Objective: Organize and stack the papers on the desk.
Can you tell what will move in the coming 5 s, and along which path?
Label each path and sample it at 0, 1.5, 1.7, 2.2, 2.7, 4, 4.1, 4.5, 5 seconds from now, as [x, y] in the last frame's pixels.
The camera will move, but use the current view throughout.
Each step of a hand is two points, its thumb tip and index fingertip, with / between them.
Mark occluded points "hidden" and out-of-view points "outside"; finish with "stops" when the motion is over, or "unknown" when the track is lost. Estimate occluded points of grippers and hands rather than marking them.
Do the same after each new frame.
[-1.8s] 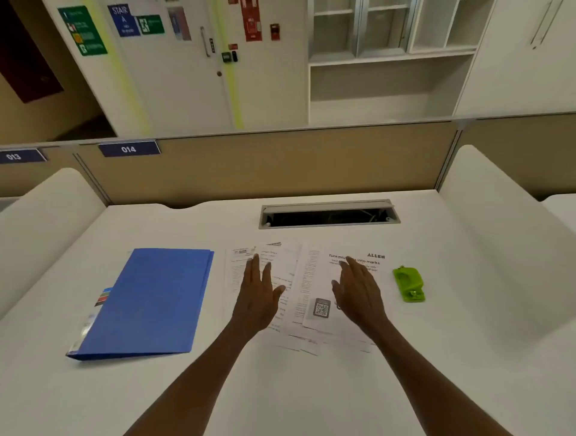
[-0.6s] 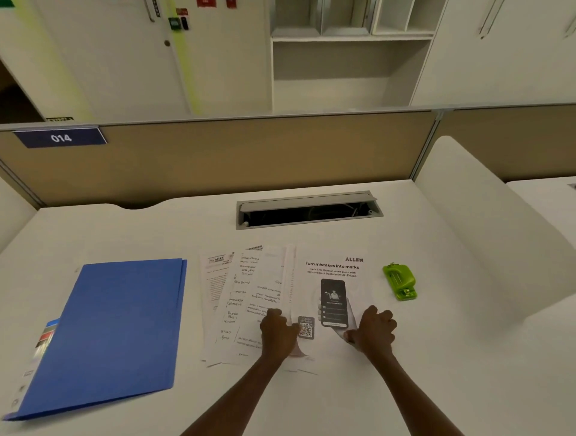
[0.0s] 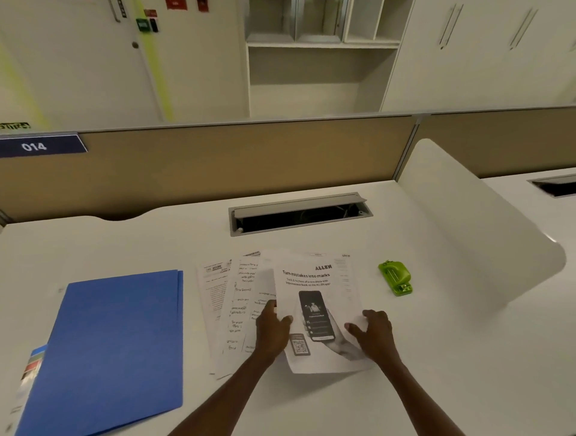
flyer with phone picture: [320, 311] [241, 307] [222, 305] hidden hidden hidden hidden hidden hidden
densely printed text sheet: hidden [314, 260] [284, 275] [264, 303] [248, 308] [213, 302] [212, 304] hidden hidden
sparsely handwritten sheet: [263, 295] [263, 295] [263, 295] [263, 295] [308, 314] [301, 262] [292, 253] [248, 289] [241, 294]
left hand: [288, 317]/[281, 304] [205, 316]/[197, 307] [221, 310]/[219, 301] [222, 299]/[235, 301] [219, 307]/[218, 292] [175, 303]/[174, 287] [179, 302]/[177, 285] [203, 295]/[208, 286] [194, 288]/[211, 291]
right hand: [346, 326]/[364, 314] [344, 265]/[345, 266] [317, 274]/[319, 278] [295, 293]/[301, 277] [300, 301]/[318, 292] [330, 252]/[334, 255] [318, 243]/[321, 243] [273, 270]/[277, 271] [266, 280]/[277, 263]

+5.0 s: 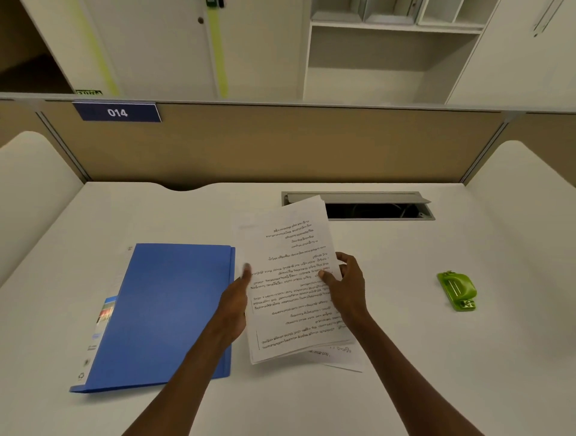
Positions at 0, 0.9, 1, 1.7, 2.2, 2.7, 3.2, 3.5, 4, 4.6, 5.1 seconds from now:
sparsely handwritten sheet: [291, 280] [248, 283] [247, 283] [244, 278] hidden hidden hidden hidden hidden hidden hidden
densely handwritten sheet: [337, 356] [321, 304] [322, 302] [333, 249] [282, 277] [274, 278] [249, 278] [233, 284] [223, 285] [233, 278] hidden
printed form with barcode: hidden hidden hidden hidden hidden hidden [312, 284] [307, 290] [308, 285] [322, 245] [295, 270]
left hand: [251, 267]/[264, 273] [222, 279]/[222, 272] [221, 279]/[220, 272] [217, 273]/[217, 264] [253, 277]/[258, 269] [249, 268]/[257, 268] [226, 278]/[227, 267] [210, 283]/[211, 272] [201, 284]/[201, 274] [215, 274]/[215, 265] [266, 272]/[271, 264]
right hand: [321, 271]/[334, 255] [334, 312]/[361, 300] [332, 310]/[364, 299] [374, 236]/[377, 236] [325, 256]/[329, 258] [314, 264]/[325, 250] [317, 296]/[341, 287] [310, 309]/[341, 294] [327, 300]/[351, 293] [359, 259]/[363, 258] [331, 276]/[333, 269]

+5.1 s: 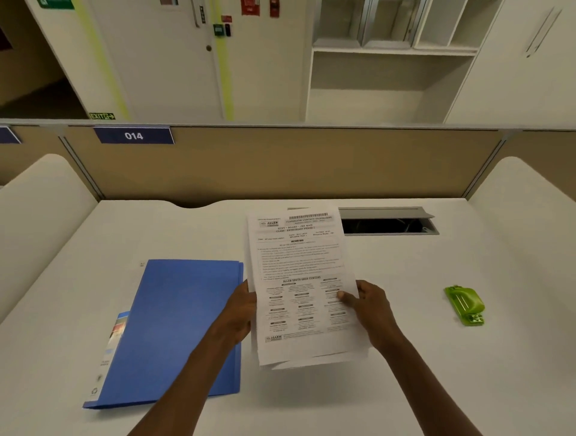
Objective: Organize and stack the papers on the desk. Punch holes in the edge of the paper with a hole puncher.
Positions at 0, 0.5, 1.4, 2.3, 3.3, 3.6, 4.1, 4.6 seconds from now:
printed form with barcode: [304, 286] [321, 264] [337, 281] [340, 282] [343, 279] [343, 279] [365, 312] [404, 317]
left hand: [276, 288]/[280, 280] [291, 271]/[292, 263] [308, 280]/[297, 271] [305, 284]/[300, 280] [306, 291]/[302, 289] [306, 286]/[302, 285] [334, 306]/[339, 296] [375, 316]/[376, 306]
right hand: [339, 291]/[340, 284] [360, 287]/[360, 279] [361, 287]/[367, 272] [369, 292]/[372, 276] [368, 298]/[371, 281] [376, 292]/[384, 278] [402, 306]/[400, 291] [466, 300]/[463, 296]

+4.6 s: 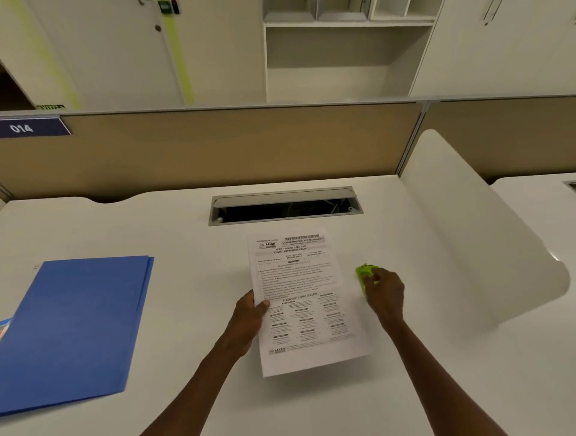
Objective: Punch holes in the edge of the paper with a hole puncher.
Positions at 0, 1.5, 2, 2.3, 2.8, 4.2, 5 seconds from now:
printed form with barcode: [302, 299] [335, 301] [334, 302] [335, 302] [336, 301] [335, 301] [325, 302]
left hand: [271, 301]/[274, 291] [307, 296]/[310, 289] [306, 296]/[309, 288] [307, 296]/[309, 289] [306, 296]/[309, 288] [306, 296]/[308, 290] [295, 302]/[301, 293]
right hand: [365, 277]/[365, 273] [381, 276]/[383, 288] [377, 279]/[389, 282] [379, 278]/[402, 280] [377, 279]/[394, 280] [376, 279]/[389, 281] [380, 281]/[389, 280]

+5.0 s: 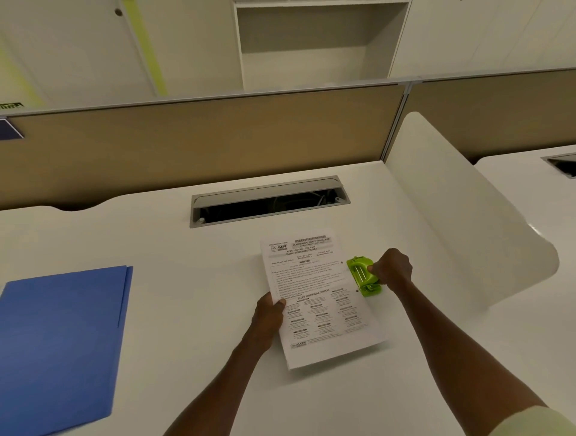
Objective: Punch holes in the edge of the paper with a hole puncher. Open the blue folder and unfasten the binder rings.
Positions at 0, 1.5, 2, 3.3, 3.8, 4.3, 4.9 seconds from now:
printed form with barcode: [315, 297] [239, 307] [240, 307] [246, 305] stops
blue ring binder folder: [52, 346] [52, 346] [52, 346] [52, 346] [71, 347] [90, 335] [51, 341]
left hand: [284, 300]/[290, 291] [190, 313]/[198, 311] [191, 311]/[194, 310] [4, 374]/outside outside outside unknown
right hand: [370, 271]/[379, 270] [282, 293]/[281, 284] [283, 294]/[285, 285] [139, 359]/[141, 348] [110, 384]/[113, 388] [133, 364]/[126, 367] unknown

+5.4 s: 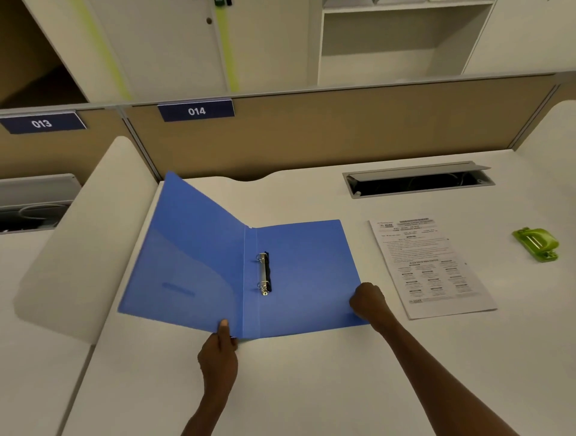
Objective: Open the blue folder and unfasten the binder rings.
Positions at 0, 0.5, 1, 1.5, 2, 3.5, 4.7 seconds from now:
left hand: [221, 323]/[236, 337] [226, 335]/[238, 337] [262, 295]/[251, 283] [272, 295]/[264, 274] [272, 295]/[264, 276] [256, 283]/[262, 281] [254, 289]/[254, 282]
right hand: [358, 298]/[360, 298] [353, 303]/[356, 302] [322, 288]/[318, 284] [267, 272]/[271, 246] [266, 276]/[268, 255] [276, 281]/[268, 281] [289, 284]/[273, 286]

